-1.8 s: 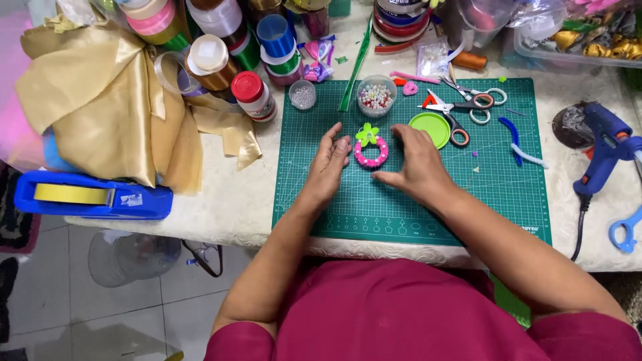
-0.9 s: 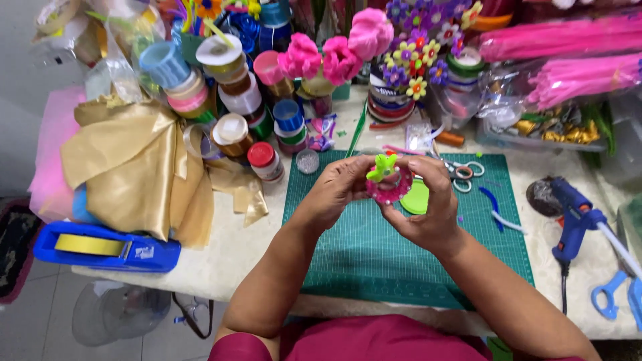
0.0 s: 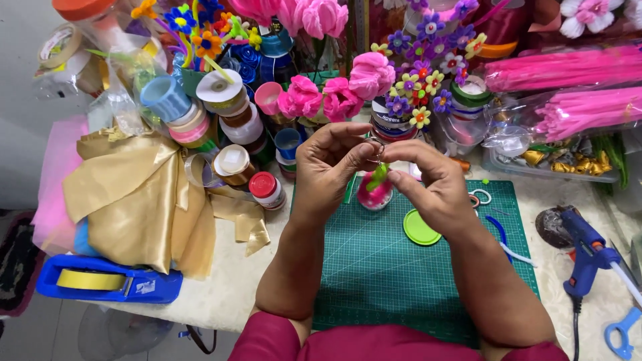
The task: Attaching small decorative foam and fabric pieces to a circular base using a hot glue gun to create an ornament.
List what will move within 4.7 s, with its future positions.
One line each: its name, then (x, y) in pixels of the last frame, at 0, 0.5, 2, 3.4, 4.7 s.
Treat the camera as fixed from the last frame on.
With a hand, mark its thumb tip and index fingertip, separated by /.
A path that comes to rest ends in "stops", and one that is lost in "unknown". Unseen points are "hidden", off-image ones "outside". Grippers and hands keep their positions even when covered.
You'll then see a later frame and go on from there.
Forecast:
pink beaded ring keychain with green flower: (376, 188) (391, 194) (409, 170) (407, 157) (406, 164)
left hand: (372, 145)/(368, 127) (399, 151)/(396, 133) (402, 154)/(416, 146) (386, 144)/(409, 137) (387, 154)/(406, 140)
right hand: (390, 175)/(383, 156) (410, 181)/(409, 183) (427, 164)/(428, 145) (431, 147)/(430, 144) (422, 146)/(422, 149)

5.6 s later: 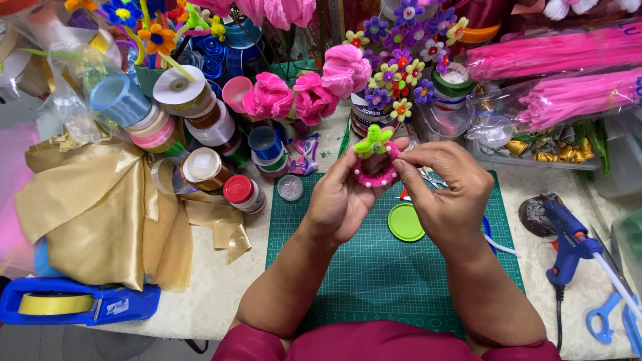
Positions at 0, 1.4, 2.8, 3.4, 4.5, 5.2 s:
pink beaded ring keychain with green flower: (376, 161) (402, 175) (380, 156) (383, 165) (388, 189) (386, 191)
small orange pipe cleaner piece: (404, 194) hidden (404, 193) (419, 155) (401, 161) (407, 167)
left hand: (354, 149)/(385, 134) (422, 185)/(400, 146) (357, 147)/(381, 134) (384, 159)/(388, 140) (403, 184)/(400, 149) (400, 189)/(396, 141)
right hand: (399, 156)/(398, 154) (422, 164)/(427, 152) (412, 190)/(413, 187) (425, 153)/(423, 146) (412, 159)/(405, 155) (416, 167)/(414, 163)

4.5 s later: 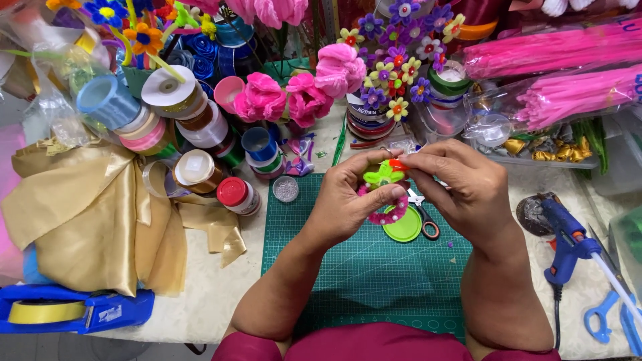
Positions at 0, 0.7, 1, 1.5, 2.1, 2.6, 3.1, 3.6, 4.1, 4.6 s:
pink beaded ring keychain with green flower: (384, 194) (382, 196) (383, 196) (379, 199) (382, 210) stops
small orange pipe cleaner piece: (397, 165) (403, 171) (400, 174) (398, 181) (402, 187) hidden hidden hidden (407, 188) (405, 188)
left hand: (399, 188)/(395, 152) (396, 194)/(392, 144) (402, 193)/(397, 142) (392, 195)/(390, 147) (404, 217)/(404, 162) (405, 223)/(403, 165) (402, 217)/(403, 160) (401, 215)/(400, 155) stops
right hand: (408, 163)/(401, 159) (412, 171)/(410, 167) (409, 169)/(399, 167) (402, 178)/(395, 172) (411, 194)/(402, 182) (408, 197)/(403, 190) (410, 191)/(399, 187) (408, 189)/(405, 186) (420, 185)/(408, 174) (408, 182)/(409, 189)

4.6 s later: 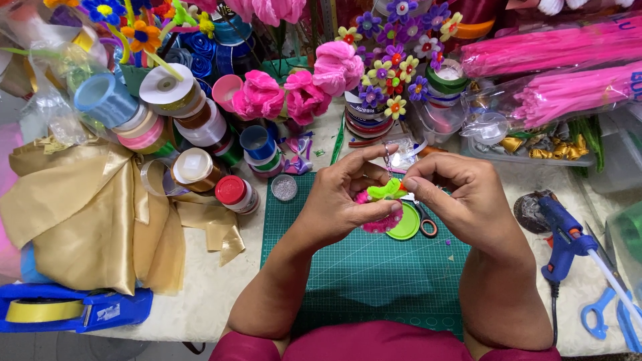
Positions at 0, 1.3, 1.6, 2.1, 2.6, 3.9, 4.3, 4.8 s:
pink beaded ring keychain with green flower: (382, 207) (371, 204) (377, 206) (379, 209) (381, 214) (384, 188) stops
small orange pipe cleaner piece: (403, 186) (395, 182) (402, 185) (404, 195) hidden (405, 165) stops
small orange pipe cleaner piece: hidden hidden (417, 146) (393, 187) (390, 198) (380, 164) stops
left hand: (399, 208)/(395, 149) (390, 204)/(386, 140) (394, 206)/(397, 154) (394, 212)/(405, 167) (396, 217)/(405, 173) (402, 188)/(386, 128) (403, 191)/(386, 128) (404, 193)/(386, 126)
right hand: (407, 179)/(407, 186) (384, 154)/(384, 154) (421, 147)/(411, 139) (405, 183)/(395, 179) (395, 190)/(390, 185) (411, 166)/(409, 161) (405, 164)/(407, 169) (414, 166)/(413, 161)

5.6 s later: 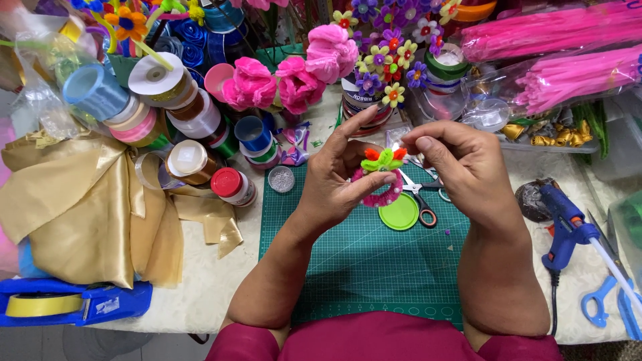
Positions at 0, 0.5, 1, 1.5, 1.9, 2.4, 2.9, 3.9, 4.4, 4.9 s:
pink beaded ring keychain with green flower: (378, 179) (376, 179) (380, 180) (377, 175) (386, 165) (376, 169) (386, 175) (370, 140) (362, 134) (361, 131)
small orange pipe cleaner piece: (399, 153) (396, 152) (404, 152) (408, 157) (415, 162) hidden hidden (396, 138) (382, 176) (382, 176)
small orange pipe cleaner piece: (372, 153) (371, 153) (375, 156) (385, 177) (380, 175) (379, 166) (381, 163) (380, 143) (380, 135) (383, 138)
left hand: (396, 180)/(374, 109) (395, 178)/(372, 110) (400, 182)/(376, 110) (396, 178)/(381, 125) (378, 161)/(384, 135) (396, 166)/(370, 112) (361, 144)/(380, 163) (370, 143)/(364, 147) stops
right hand: (420, 139)/(405, 140) (398, 155)/(400, 154) (413, 145)/(414, 144) (418, 146)/(424, 144) (434, 155)/(416, 157) (398, 162)/(397, 152) (407, 164)/(401, 157) (409, 143)/(403, 139) (387, 142)/(393, 131) (389, 135)/(390, 140)

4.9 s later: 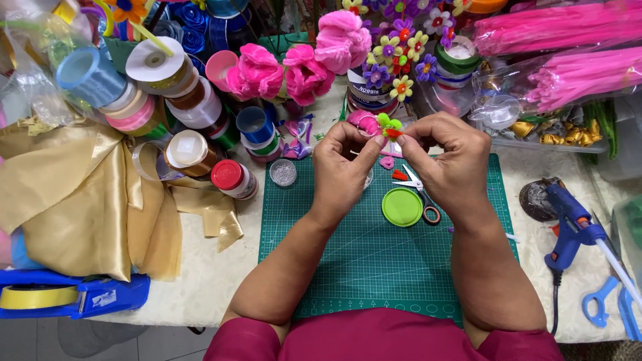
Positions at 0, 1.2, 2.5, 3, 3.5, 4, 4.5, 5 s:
pink beaded ring keychain with green flower: (371, 125) (376, 127) (395, 173) (394, 183) (393, 172) (379, 137) stops
small orange pipe cleaner piece: (394, 133) (394, 138) (384, 150) (389, 156) (402, 159) (395, 147) (404, 147) (404, 149)
left hand: (382, 137)/(370, 144) (388, 139)/(374, 141) (387, 151)/(395, 148) (390, 158)/(396, 157) (397, 161)/(397, 156) (387, 149)/(377, 137) (389, 146)/(386, 141) (389, 147)/(390, 136)
right hand: (400, 131)/(401, 135) (408, 142)/(410, 136) (423, 131)/(419, 123) (411, 157)/(399, 151) (434, 145)/(439, 138) (414, 151)/(417, 146) (407, 151)/(414, 159) (407, 151)/(414, 160)

